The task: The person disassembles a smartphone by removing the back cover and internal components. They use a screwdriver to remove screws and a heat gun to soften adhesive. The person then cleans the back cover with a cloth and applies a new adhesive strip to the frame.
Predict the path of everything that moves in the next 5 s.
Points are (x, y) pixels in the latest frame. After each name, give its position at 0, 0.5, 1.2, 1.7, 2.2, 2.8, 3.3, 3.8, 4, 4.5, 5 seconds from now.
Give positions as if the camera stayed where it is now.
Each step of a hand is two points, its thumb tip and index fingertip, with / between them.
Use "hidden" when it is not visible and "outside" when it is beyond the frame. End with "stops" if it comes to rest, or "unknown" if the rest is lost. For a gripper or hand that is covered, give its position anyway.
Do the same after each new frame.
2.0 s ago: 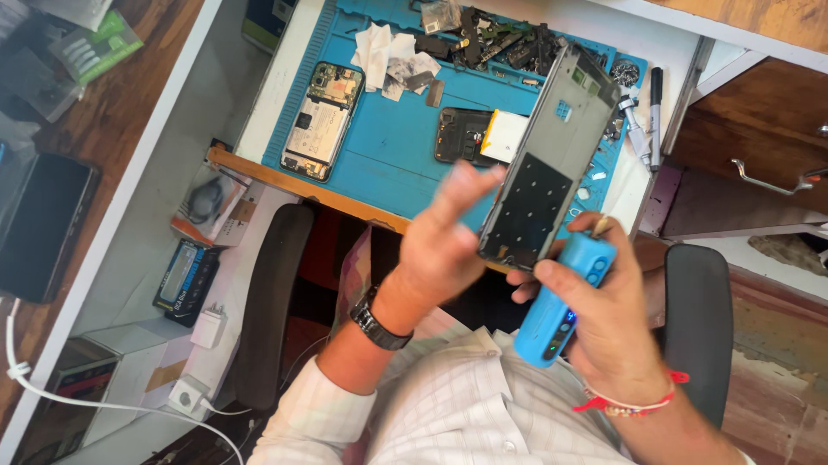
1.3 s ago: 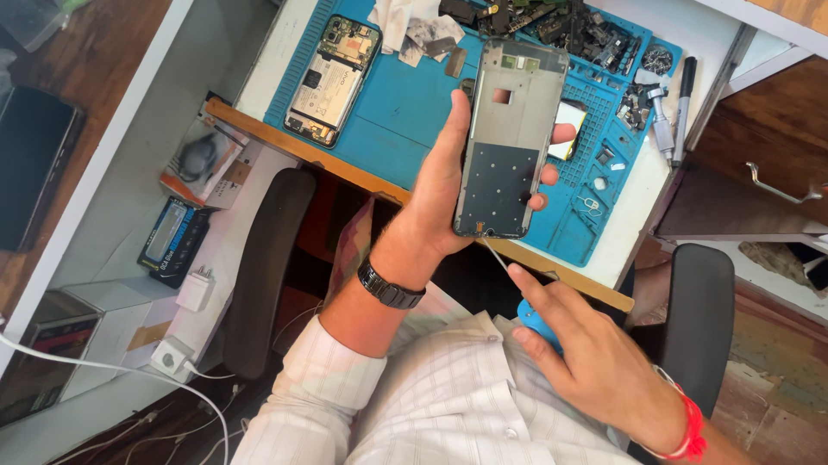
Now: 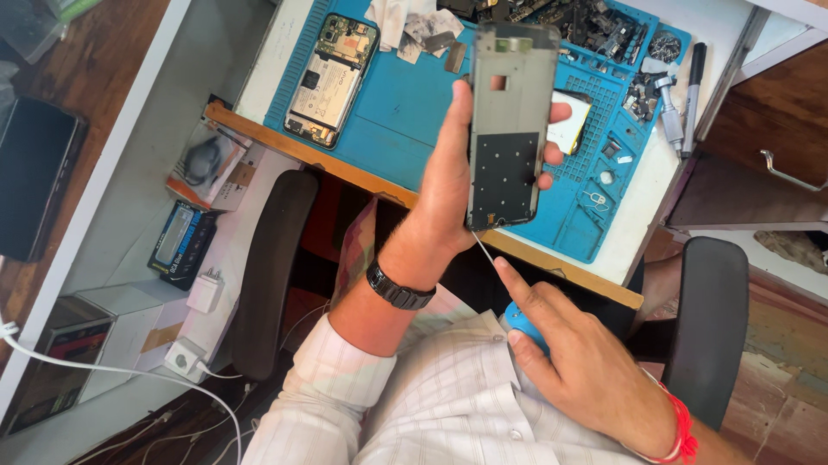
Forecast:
grey and black phone mid-frame: (510, 127) (459, 101) (462, 98) (476, 105) (486, 112) (496, 115) (466, 99) (450, 88) (454, 87) (466, 105) (469, 111)
blue electric rotary tool with metal rod: (530, 332) (531, 335) (524, 334) (526, 335) (527, 333) (528, 332) (533, 344) (534, 348) (533, 346) (526, 349) (519, 344)
left hand: (453, 86)/(533, 72) (379, 105)/(471, 56) (374, 127)/(479, 53) (388, 141)/(522, 71) (404, 153)/(538, 76) (409, 159)/(543, 81) (370, 122)/(490, 55) (362, 115)/(464, 41) (364, 118)/(474, 43) (379, 155)/(511, 64) (394, 166)/(514, 70)
right hand: (513, 340)/(503, 252) (511, 338)/(509, 246) (506, 337)/(506, 243) (505, 333)/(508, 239) (504, 328)/(510, 232) (504, 327)/(510, 227) (510, 340)/(510, 248) (511, 345)/(511, 254) (509, 343)/(510, 248) (503, 341)/(506, 245) (498, 338)/(499, 233)

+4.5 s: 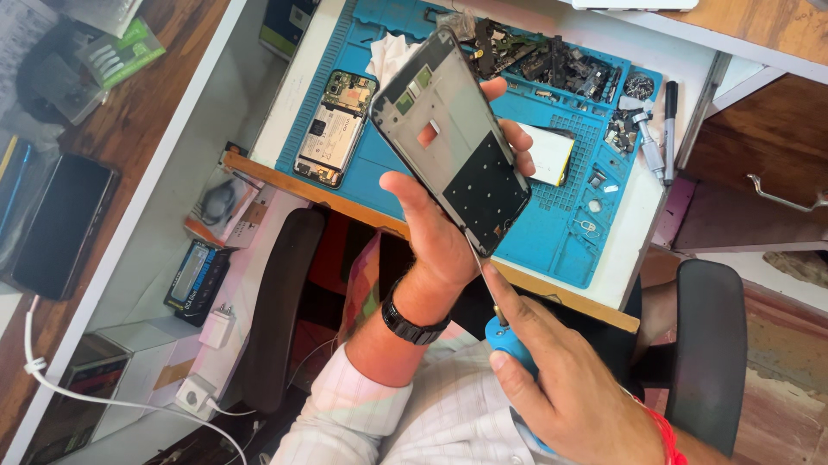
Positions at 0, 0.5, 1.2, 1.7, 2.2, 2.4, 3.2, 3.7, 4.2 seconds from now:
grey and black phone mid-frame: (450, 142) (453, 147) (484, 184) (489, 189) (487, 189) (488, 190) (487, 192) (470, 161) (462, 161)
blue electric rotary tool with metal rod: (520, 364) (512, 360) (514, 332) (515, 329) (514, 330) (510, 327) (483, 316) (489, 342) (525, 348)
left hand: (374, 189)/(490, 105) (387, 198)/(493, 110) (421, 150)/(454, 123) (422, 149)/(451, 139) (423, 148)/(453, 146) (425, 149)/(455, 145) (428, 155)/(462, 152) (416, 163)/(453, 138) (453, 193)/(472, 141)
right hand: (498, 358)/(497, 266) (492, 355)/(489, 255) (493, 311)/(485, 235) (494, 306)/(485, 236) (492, 308)/(488, 236) (488, 305)/(484, 232) (462, 286)/(455, 211) (467, 301)/(457, 223) (524, 294)/(503, 207)

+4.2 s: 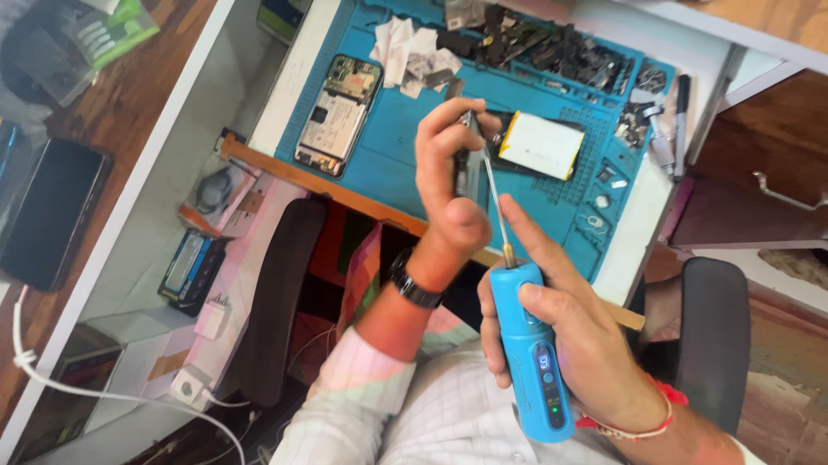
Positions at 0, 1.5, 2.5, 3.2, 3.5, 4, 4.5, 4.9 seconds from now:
grey and black phone mid-frame: (468, 158) (449, 284) hidden (450, 331) (466, 270) (562, 237) (563, 229) (560, 227)
blue electric rotary tool with metal rod: (532, 351) (800, 127) outside outside hidden hidden hidden hidden
small dark scraper blade: (439, 78) (439, 78) (429, 85) (595, 103) (592, 248) (690, 246) (515, 204) (506, 207)
left hand: (460, 191)/(478, 137) (434, 237)/(439, 251) (427, 307)/(432, 288) (392, 260)/(443, 260) (394, 227)/(422, 231) (479, 190)/(530, 201) (483, 193)/(540, 193) (484, 193)/(536, 193)
right hand: (530, 295)/(508, 206) (812, 86)/outside (447, 88)/(439, 77) (588, 122)/(586, 95) (607, 238)/(579, 240) (696, 239)/(692, 229) (517, 213)/(522, 197) (512, 214)/(518, 201)

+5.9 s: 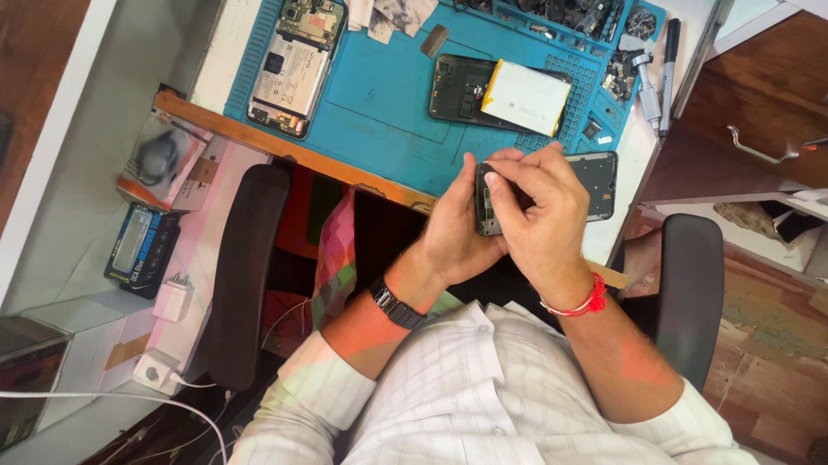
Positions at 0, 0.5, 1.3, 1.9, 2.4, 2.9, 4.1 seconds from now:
small dark scraper blade: (486, 169) (489, 168) (486, 180) (489, 188) hidden hidden (486, 196)
left hand: (465, 155)/(513, 156) (466, 153)/(521, 155) (467, 155)/(526, 160) (469, 158)/(534, 164) (471, 152)/(540, 159) (468, 152)/(531, 160) (469, 147)/(528, 161)
right hand: (492, 176)/(495, 161) (493, 174)/(497, 164) (494, 183)/(490, 169) (496, 188)/(493, 175) (493, 192)/(489, 180) (491, 194)/(488, 184) (490, 214)/(487, 205)

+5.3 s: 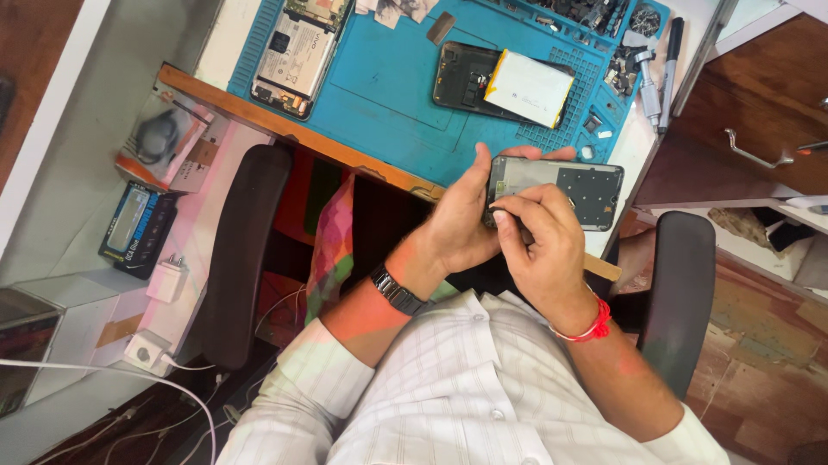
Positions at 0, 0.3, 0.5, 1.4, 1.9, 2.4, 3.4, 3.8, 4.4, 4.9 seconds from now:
small dark scraper blade: (494, 211) (495, 211) (494, 210) (491, 220) (488, 212) (490, 226) (497, 147) (494, 156) hidden hidden
right hand: (499, 213)/(499, 203) (499, 213)/(500, 204) (499, 213)/(500, 204) (499, 226)/(497, 216) (493, 216)/(492, 207) (495, 223)/(494, 213) (502, 155)/(503, 145) (499, 168)/(502, 155) (495, 191)/(495, 180) (494, 211)/(491, 200)

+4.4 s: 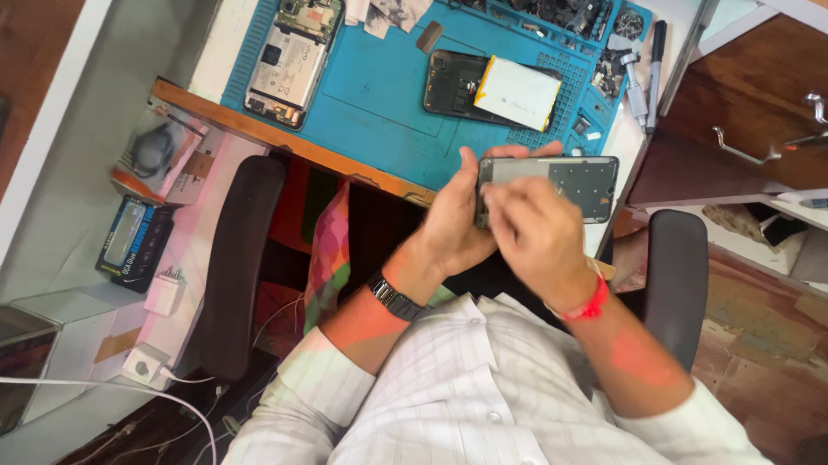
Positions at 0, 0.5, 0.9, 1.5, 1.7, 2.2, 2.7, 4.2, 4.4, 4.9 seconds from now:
grey and black phone mid-frame: (547, 191) (550, 194) (549, 195) (550, 196) (549, 196) (553, 198) (561, 207) (522, 192) stops
left hand: (462, 142)/(526, 151) (467, 141)/(527, 155) (466, 142)/(527, 156) (469, 143)/(534, 156) (471, 143)/(535, 156) (472, 142)/(536, 155) (480, 142)/(547, 160) (475, 118)/(543, 107) stops
right hand: (490, 195)/(489, 184) (489, 215)/(486, 204) (493, 230)/(485, 219) (511, 221)/(502, 202) (498, 226)/(498, 208) (553, 236)/(560, 235) unknown

